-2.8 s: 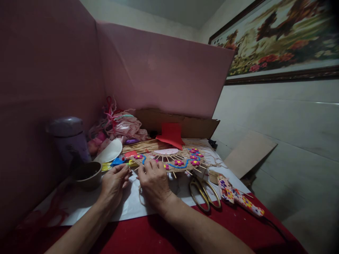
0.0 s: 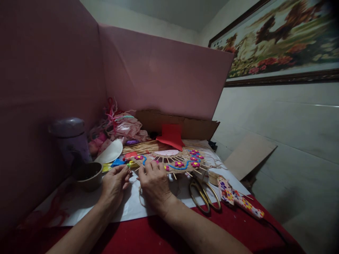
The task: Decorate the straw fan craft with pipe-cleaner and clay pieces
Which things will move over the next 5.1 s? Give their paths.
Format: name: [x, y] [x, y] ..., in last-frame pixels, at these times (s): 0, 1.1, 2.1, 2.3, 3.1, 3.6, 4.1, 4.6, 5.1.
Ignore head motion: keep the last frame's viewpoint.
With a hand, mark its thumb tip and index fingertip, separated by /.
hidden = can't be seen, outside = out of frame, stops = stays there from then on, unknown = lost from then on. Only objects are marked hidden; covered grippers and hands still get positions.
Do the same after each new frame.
left hand: [133, 166]/[128, 168] [133, 166]/[128, 168] [133, 166]/[128, 168] [133, 166]/[128, 168] [125, 164]/[120, 167] [127, 169]/[121, 170] [108, 205]/[103, 198] [136, 225]/[143, 219] [161, 247]/[161, 232]
right hand: [141, 171]/[141, 166] [141, 171]/[142, 167] [141, 172]/[142, 167] [141, 172]/[142, 167] [139, 173]/[140, 163] [120, 206]/[125, 191] outside unknown

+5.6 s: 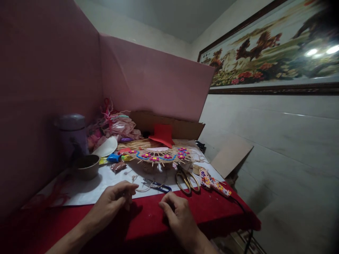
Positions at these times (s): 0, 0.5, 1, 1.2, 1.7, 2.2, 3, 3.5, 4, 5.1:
left hand: [134, 195]/[139, 189] [122, 188]/[125, 179] [118, 186]/[120, 178] [121, 179]/[123, 173] [129, 169]/[129, 165] [130, 174]/[130, 169] [129, 182]/[133, 176] [125, 188]/[133, 186] [130, 177]/[130, 172] [126, 174]/[130, 168]
right hand: [162, 201]/[163, 211] [149, 201]/[153, 207] [124, 186]/[128, 187] [126, 185]/[126, 187] [134, 175]/[130, 175] [132, 178]/[129, 182] [131, 186]/[130, 185] [126, 193]/[128, 190] [134, 180]/[133, 180] [129, 179]/[132, 183]

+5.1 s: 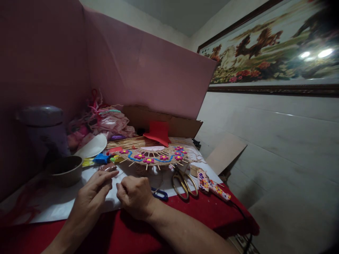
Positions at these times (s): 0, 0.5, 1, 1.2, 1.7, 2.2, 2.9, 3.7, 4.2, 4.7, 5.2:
left hand: [114, 181]/[120, 173] [118, 184]/[124, 176] [116, 178]/[116, 169] [111, 178]/[112, 170] [112, 176]/[110, 170] [111, 182]/[113, 175] [113, 180]/[114, 174] [107, 176]/[108, 171] [109, 182]/[111, 175] [110, 178]/[111, 174] [111, 180]/[112, 175]
right hand: [118, 186]/[121, 190] [121, 187]/[121, 189] [112, 198]/[116, 199] [88, 237]/[103, 232] [77, 242]/[92, 232] [78, 244]/[95, 232] [74, 249]/[96, 231] [76, 246]/[90, 231] [78, 244]/[93, 231] [80, 243]/[92, 231] [75, 247]/[95, 230]

